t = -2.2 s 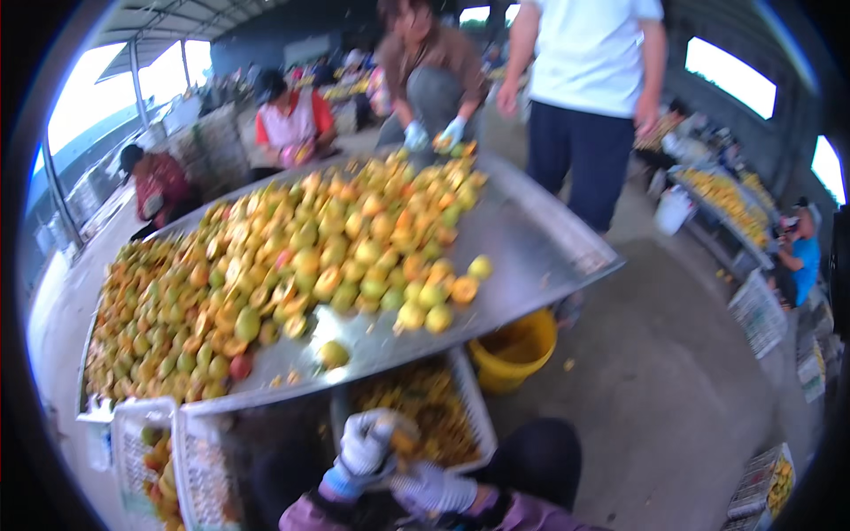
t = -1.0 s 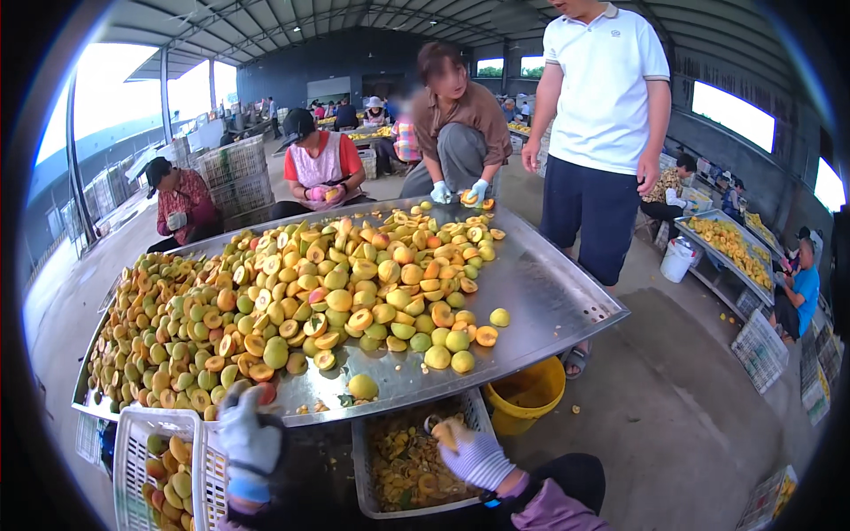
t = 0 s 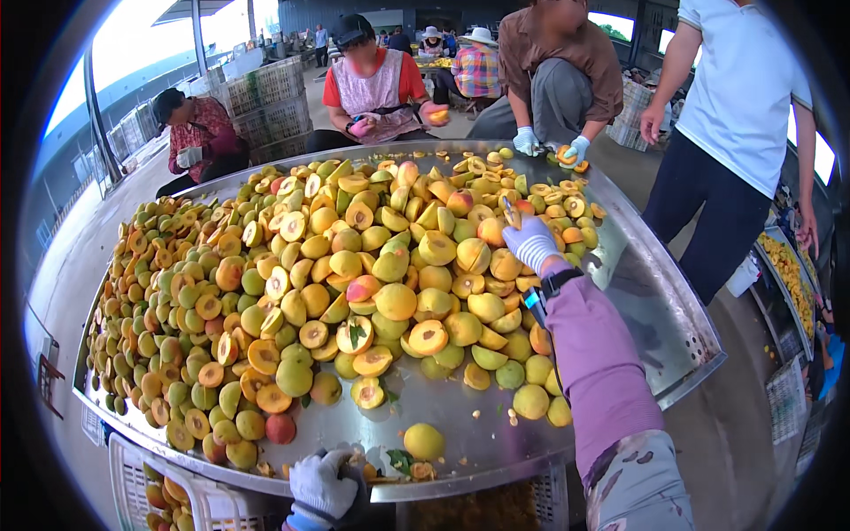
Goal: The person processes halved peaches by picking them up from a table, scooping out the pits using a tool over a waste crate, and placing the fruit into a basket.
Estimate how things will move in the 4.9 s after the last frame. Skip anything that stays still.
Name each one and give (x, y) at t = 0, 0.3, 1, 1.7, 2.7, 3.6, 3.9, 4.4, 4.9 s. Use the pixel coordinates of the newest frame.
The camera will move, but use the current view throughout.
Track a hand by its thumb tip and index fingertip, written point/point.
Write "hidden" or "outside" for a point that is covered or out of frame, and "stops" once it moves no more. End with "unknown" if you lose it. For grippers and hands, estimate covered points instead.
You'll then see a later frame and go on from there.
wooden-handled pitting tool: (511, 215) (491, 205) (446, 295) (502, 274) (565, 506) (547, 504) (546, 510) outside outside
pale yellow peach half: hidden hidden hidden hidden hidden hidden hidden (462, 510) outside
left hand: (351, 472)/(349, 460) (350, 473)/(353, 457) (355, 463)/(350, 457) (344, 466)/(341, 458) (445, 459)/(468, 441) (444, 463)/(461, 430) (476, 441)/(469, 411) (465, 520)/(464, 492) outside
right hand: (505, 228)/(513, 225) (481, 212)/(491, 212) (444, 307)/(443, 299) (497, 283)/(506, 280) (542, 520)/(546, 515) (531, 520)/(531, 514) (532, 527)/(531, 515) outside outside

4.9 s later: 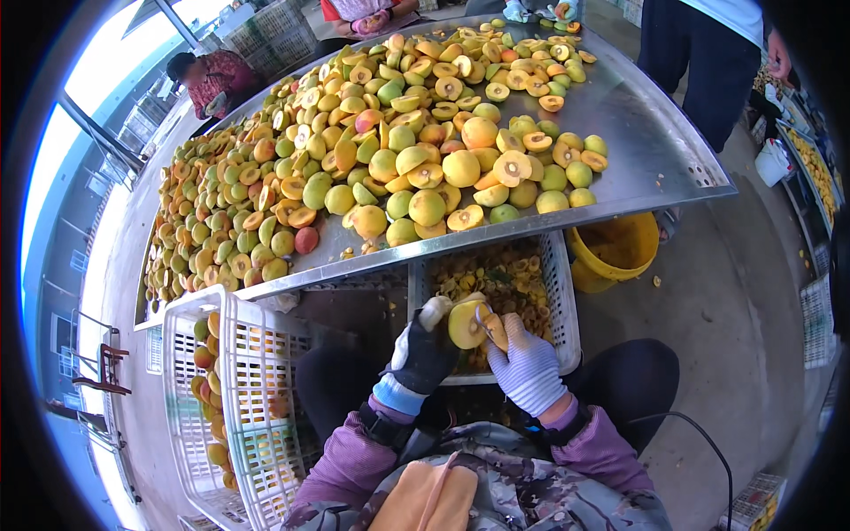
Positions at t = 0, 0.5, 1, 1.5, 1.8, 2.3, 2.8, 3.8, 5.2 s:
wooden-handled pitting tool: (493, 327) (478, 345) (477, 346) (471, 355) (467, 359) (470, 357) (475, 365) (481, 368) (497, 342)
pale yellow peach half: (466, 323) (464, 332) (451, 329) (452, 336) (450, 337) (455, 338) (471, 330) (487, 340) hidden
left hand: (461, 323)/(459, 306) (450, 307)/(467, 294) (428, 319)/(441, 295) (429, 308)/(436, 305) (427, 307)/(430, 305) (436, 301)/(473, 317) (458, 307)/(474, 312) (494, 322)/(502, 334) (305, 258)/(306, 225)
right hand: (495, 342)/(504, 330) (488, 361)/(493, 340) (477, 364)/(490, 343) (464, 371)/(480, 347) (457, 375)/(463, 359) (465, 374)/(473, 355) (455, 377)/(459, 366) (463, 389)/(464, 394) (483, 360)/(484, 368)

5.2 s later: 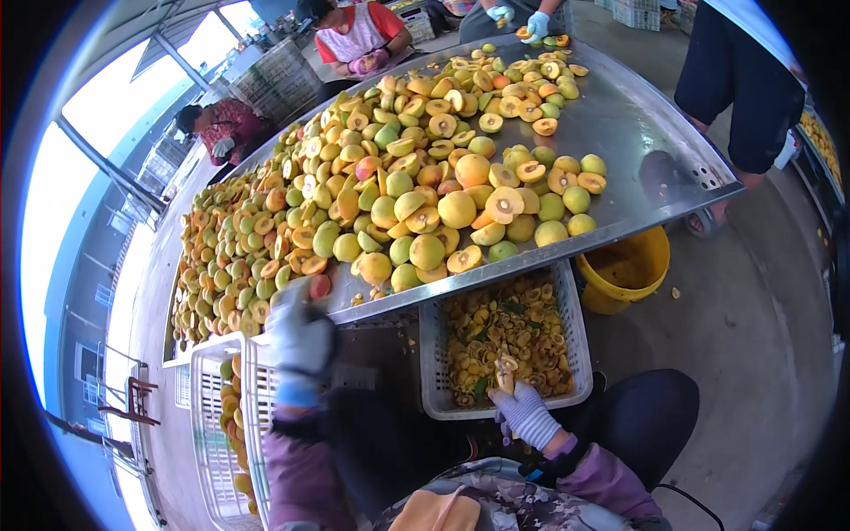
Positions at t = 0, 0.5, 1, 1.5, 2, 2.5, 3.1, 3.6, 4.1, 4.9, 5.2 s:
wooden-handled pitting tool: (506, 376) (525, 385) (526, 380) (526, 354) (495, 377) (484, 384) (481, 407) (486, 412) (486, 411) (504, 380) (507, 381)
yellow-orange peach half: (464, 259) (464, 259) (436, 248) (494, 370) (471, 359) (470, 368) (476, 372) (491, 378) (494, 382) hidden hidden
yellow-green peach half: (426, 251) (426, 251) (426, 251) (426, 251) (426, 251) (426, 251) (426, 251) (426, 251) (426, 251) (426, 251) (430, 276)
left hand: (313, 307)/(311, 277) (472, 259)/(460, 234) (441, 253)/(436, 233) (462, 350)/(484, 330) (442, 337)/(478, 338) (450, 346)/(480, 349) (456, 346)/(489, 366) (495, 344)/(499, 380) (503, 347)/(511, 384) (286, 304)/(273, 277) (431, 259)/(409, 227)
right hand: (492, 394)/(494, 401) (541, 409)/(549, 382) (522, 396)/(532, 379) (504, 382)/(508, 369) (497, 393)/(509, 374) (483, 403)/(497, 378) (462, 418)/(464, 404) (465, 424)/(470, 428) (472, 425)/(477, 440) (494, 398)/(511, 388) (498, 399)/(514, 384)

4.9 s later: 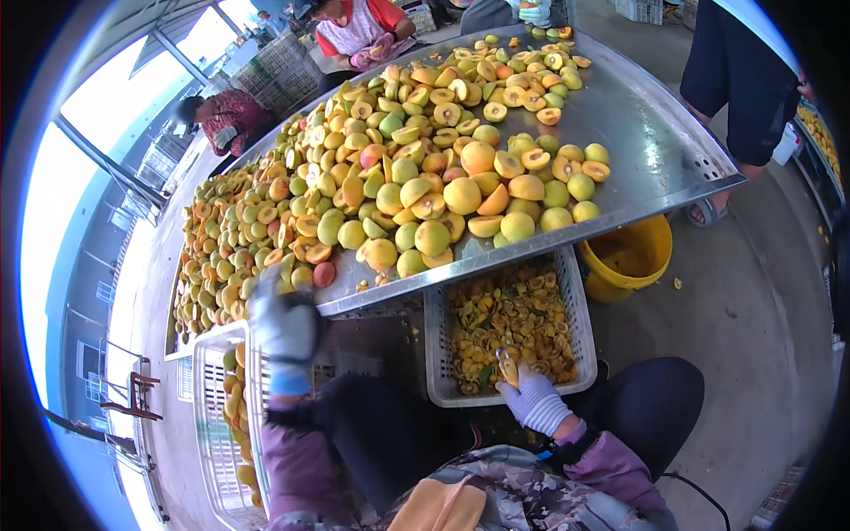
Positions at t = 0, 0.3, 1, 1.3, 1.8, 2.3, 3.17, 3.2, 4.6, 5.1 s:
wooden-handled pitting tool: (510, 368) (513, 368) (489, 370) (488, 370) (485, 372) (485, 393) (513, 366) (513, 366) (481, 394) (533, 361)
yellow-green peach half: (432, 238) (437, 264) (451, 337) (473, 353) (478, 355) (481, 355) hidden hidden hidden hidden
yellow peach half: (438, 258) (438, 258) (438, 258) (438, 258) (438, 258) (438, 258) hidden hidden (475, 367) hidden
left hand: (292, 292)/(279, 264) (437, 247)/(414, 215) (423, 318)/(443, 304) (449, 343)/(474, 316) (479, 348)/(486, 333) (444, 310)/(481, 332) (430, 258)/(422, 251) (431, 259)/(424, 252) (453, 327)/(489, 368) (247, 348)/(239, 331)
right hand: (500, 386)/(517, 376) (505, 386)/(520, 371) (481, 386)/(500, 367) (480, 386)/(500, 364) (481, 391)/(498, 372) (481, 418)/(481, 426) (500, 381)/(505, 386) (500, 382)/(506, 385) (465, 414)/(473, 421) (519, 360)/(517, 369)

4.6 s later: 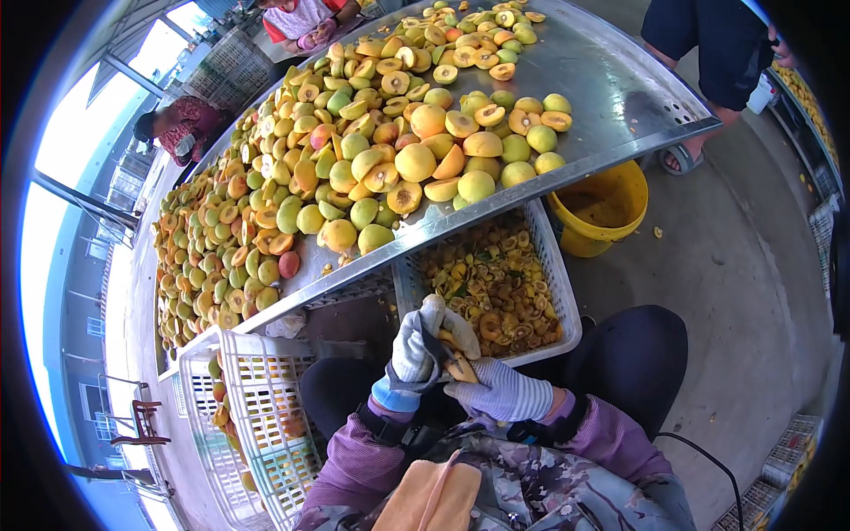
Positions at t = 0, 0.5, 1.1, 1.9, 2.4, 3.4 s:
wooden-handled pitting tool: (460, 368) (513, 326) (482, 344) (464, 334) (461, 338) (462, 346)
green-skinned peach half: (375, 239) (375, 239) (396, 269) (428, 313) (441, 326) (444, 337)
left hand: (416, 300)/(463, 340) (219, 353)/(209, 337) (391, 230)/(358, 245) (386, 289)/(429, 282) (410, 307)/(438, 286) (428, 309)/(453, 316)
right hand: (445, 391)/(455, 397) (498, 326)/(497, 337) (486, 358)/(499, 345) (460, 350)/(478, 335) (466, 355)/(480, 338) (469, 365)/(481, 346)

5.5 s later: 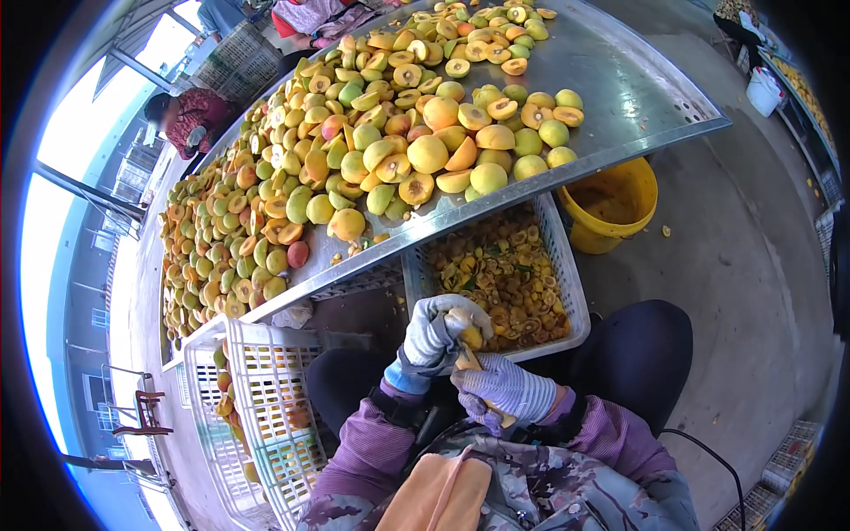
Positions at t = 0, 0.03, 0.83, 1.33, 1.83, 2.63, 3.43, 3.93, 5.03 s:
wooden-handled pitting tool: (466, 360) (466, 360) (499, 338) (494, 338) (474, 334) (461, 334) (463, 353) (466, 342) (464, 361)
orange-yellow peach half: (347, 224) (347, 224) (347, 224) (347, 222) (362, 267) (437, 323) (450, 321) (450, 312) (466, 320)
left hand: (465, 321)/(482, 325) (462, 317)/(483, 322) (194, 361)/(185, 359) (347, 242)/(359, 211) (337, 258)/(378, 250) (419, 306)/(445, 292) (430, 307)/(466, 308) (408, 293)/(462, 293) (444, 299)/(465, 306)
right hand: (452, 381)/(462, 392) (453, 380)/(462, 391) (493, 332)/(493, 343) (484, 355)/(492, 359) (466, 348)/(484, 330) (465, 352)/(478, 329) (448, 370)/(458, 345) (467, 358)/(483, 332) (455, 379)/(460, 351)

